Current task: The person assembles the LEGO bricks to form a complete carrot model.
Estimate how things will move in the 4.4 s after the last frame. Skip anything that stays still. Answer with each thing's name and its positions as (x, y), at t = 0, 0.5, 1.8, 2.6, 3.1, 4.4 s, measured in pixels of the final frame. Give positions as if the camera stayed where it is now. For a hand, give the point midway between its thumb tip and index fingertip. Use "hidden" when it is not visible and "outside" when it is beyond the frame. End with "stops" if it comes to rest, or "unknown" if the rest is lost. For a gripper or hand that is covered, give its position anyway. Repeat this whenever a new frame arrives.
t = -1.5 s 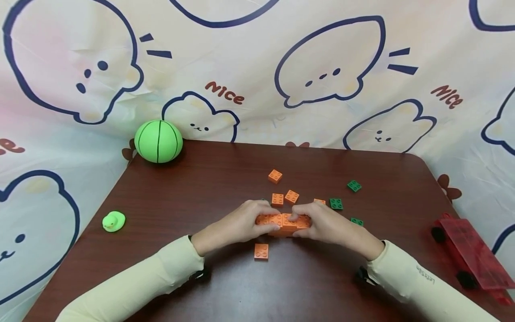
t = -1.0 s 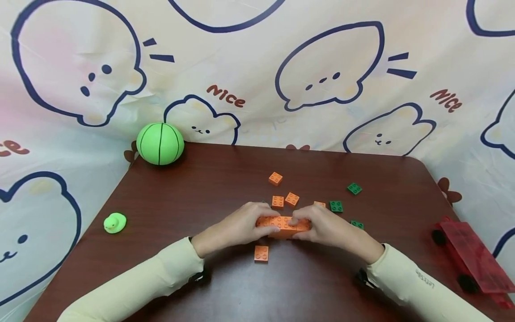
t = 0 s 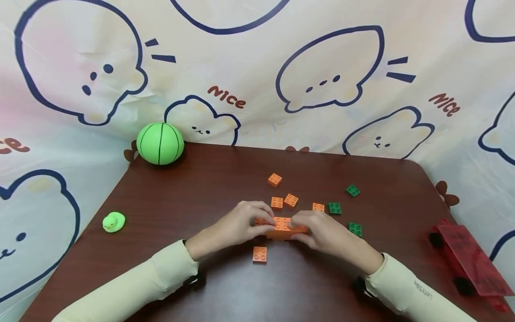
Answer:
orange square LEGO brick: (259, 254) (260, 254) (262, 216) (268, 217) stops
left hand: (271, 229) (261, 257) (263, 220) (269, 220) stops

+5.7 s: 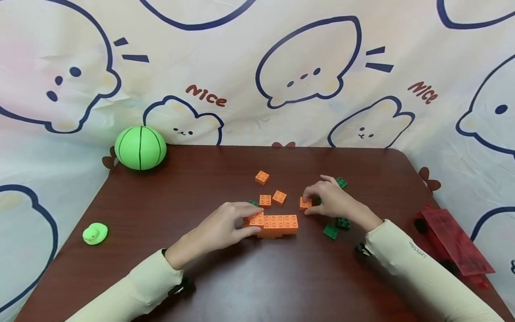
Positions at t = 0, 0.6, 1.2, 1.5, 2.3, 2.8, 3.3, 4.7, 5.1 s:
orange square LEGO brick: (306, 203) (282, 211) (270, 216) stops
orange square LEGO brick: (279, 197) (279, 197) (279, 197) (279, 197) (279, 197) (279, 197) (279, 197) (286, 209) (285, 217)
right hand: (300, 209) (279, 220) (266, 225) (266, 229) (268, 230) (267, 227) (267, 230) (281, 213) (279, 226)

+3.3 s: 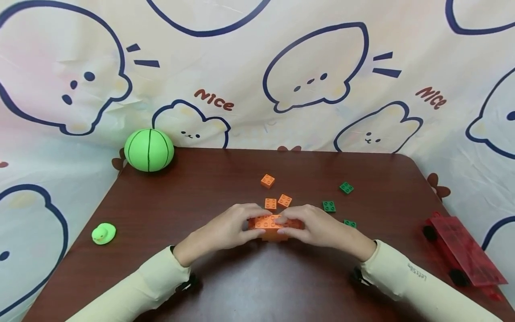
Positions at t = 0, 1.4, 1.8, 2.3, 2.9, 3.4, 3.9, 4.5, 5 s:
orange square LEGO brick: (285, 200) (292, 213) (291, 220) stops
right hand: (273, 233) (287, 217) (285, 229) (285, 232) stops

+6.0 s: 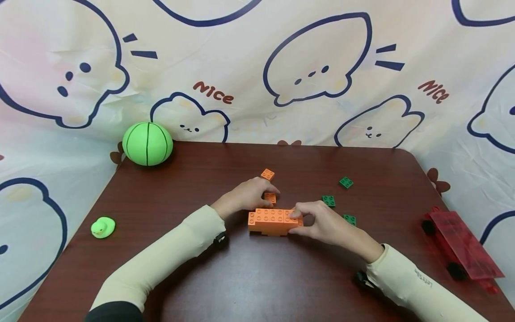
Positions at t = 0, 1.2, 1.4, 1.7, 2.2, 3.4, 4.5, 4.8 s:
orange square LEGO brick: (270, 198) (271, 211) stops
left hand: (272, 200) (271, 215) stops

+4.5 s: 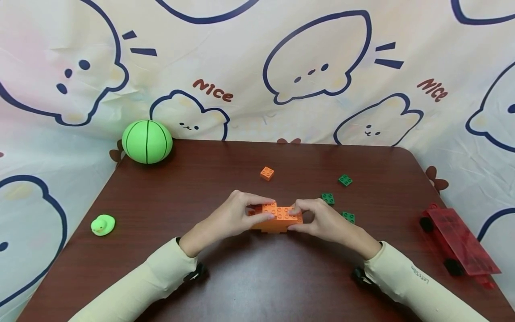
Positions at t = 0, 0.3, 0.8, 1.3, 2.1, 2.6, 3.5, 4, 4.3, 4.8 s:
orange square LEGO brick: (267, 173) (267, 173) (267, 173) (267, 173) (266, 173) (279, 177) (283, 209) stops
right hand: (285, 225) (285, 225) (285, 224) (284, 221) (261, 177) (275, 182) (281, 217) (279, 222) stops

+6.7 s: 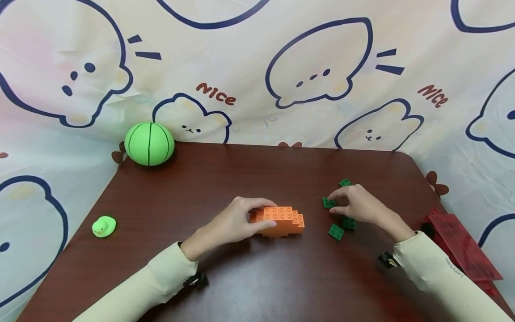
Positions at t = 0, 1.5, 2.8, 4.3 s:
green square LEGO brick: (328, 202) (293, 209) stops
green square LEGO brick: hidden hidden (254, 206) (265, 210)
left hand: (273, 217) (277, 214) (255, 207) (265, 214)
right hand: (323, 206) (287, 218) stops

